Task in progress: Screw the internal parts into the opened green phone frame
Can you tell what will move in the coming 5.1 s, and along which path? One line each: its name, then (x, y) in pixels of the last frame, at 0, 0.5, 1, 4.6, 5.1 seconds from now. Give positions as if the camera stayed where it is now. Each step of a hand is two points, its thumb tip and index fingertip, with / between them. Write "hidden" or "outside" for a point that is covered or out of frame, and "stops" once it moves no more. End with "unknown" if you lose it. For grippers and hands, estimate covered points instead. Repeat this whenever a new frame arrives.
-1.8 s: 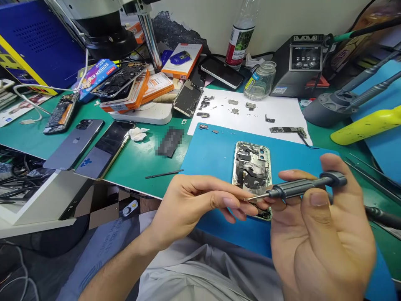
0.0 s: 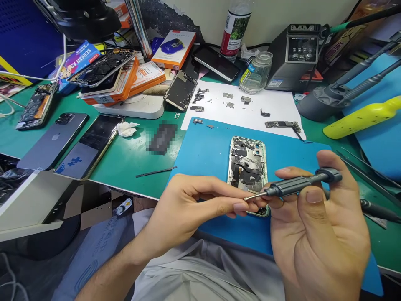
left hand: (256, 202)/(259, 198) (255, 202)/(254, 202) (253, 207)/(253, 208) (248, 211)/(257, 206) (221, 191)/(233, 184)

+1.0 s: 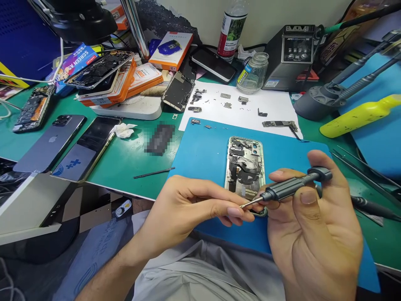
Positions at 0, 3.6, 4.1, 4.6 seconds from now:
dark fluted screwdriver: (287, 189) hidden hidden (302, 208)
left hand: (250, 206)/(250, 207) (246, 210)/(256, 205) (219, 191)/(231, 184) (257, 213)/(241, 168)

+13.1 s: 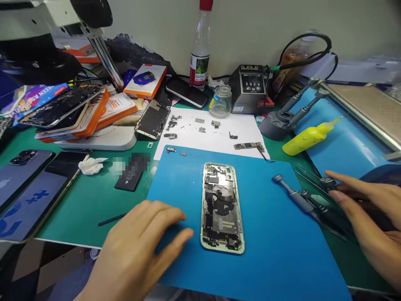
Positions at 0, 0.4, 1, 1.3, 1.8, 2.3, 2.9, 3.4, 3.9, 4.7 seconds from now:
opened green phone frame: (222, 207) (222, 207) (231, 214) (222, 214) (221, 218) (215, 208) (223, 201) stops
silver-gray screwdriver: (300, 200) (300, 200) (323, 195) (325, 209) (324, 211) (316, 190) (294, 197) (335, 229) (242, 251) (242, 246)
small metal bracket: (184, 154) (184, 154) (184, 154) (184, 154) (184, 154) (184, 154) hidden hidden (214, 235) (209, 238)
left hand: (193, 229)/(187, 220) (218, 247)/(200, 208) (227, 236)/(236, 211) (205, 232)/(200, 200) (195, 240)/(192, 192) (211, 240)/(193, 196) (184, 155)/(181, 147) (204, 206)/(199, 210) (206, 233)/(205, 237) (196, 254)/(207, 235)

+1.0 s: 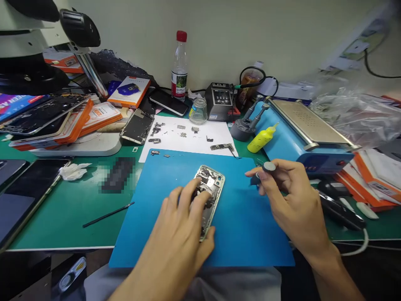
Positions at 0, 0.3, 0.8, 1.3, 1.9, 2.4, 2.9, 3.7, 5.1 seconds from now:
opened green phone frame: (206, 199) (199, 201) (197, 203) (193, 197) (200, 191) stops
silver-gray screwdriver: (261, 174) (261, 182) (263, 184) (262, 173) (249, 180) (269, 196) (212, 222) (212, 220) (256, 188)
small metal bracket: (167, 156) (167, 156) (167, 156) (167, 156) hidden hidden (192, 217) (188, 219) hidden
left hand: (203, 218)/(209, 195) (186, 219)/(180, 191) (178, 227)/(173, 183) (192, 225)/(175, 188) (167, 156)/(164, 149) (183, 193)/(179, 199) (185, 216)/(185, 221) (177, 230)/(186, 218) (194, 241)/(194, 227)
right hand: (258, 171)/(259, 166) (259, 182)/(261, 177) (257, 186)/(267, 160) (249, 179)/(274, 153) (247, 185)/(248, 161) (263, 194)/(255, 177) (200, 221)/(196, 219) (200, 215)/(196, 215) (237, 189)/(238, 164)

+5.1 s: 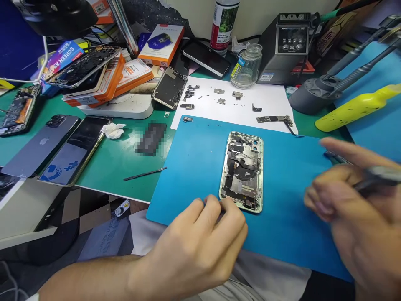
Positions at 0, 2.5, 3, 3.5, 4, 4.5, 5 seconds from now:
silver-gray screwdriver: (370, 184) hidden hidden hidden (244, 105) (254, 110) (255, 171)
left hand: (233, 223)/(232, 209) (230, 216)/(231, 203) (231, 209)/(233, 201) (238, 210)/(233, 199) (222, 192)/(231, 196) (226, 197)/(229, 191) (220, 199)/(226, 189)

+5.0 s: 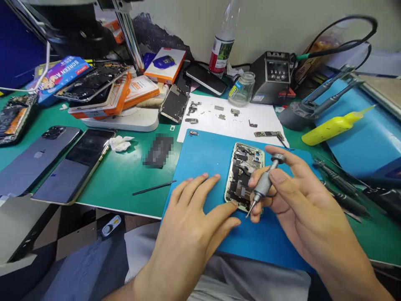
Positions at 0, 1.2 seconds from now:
right hand: (269, 165)/(262, 147) (253, 183)/(266, 152)

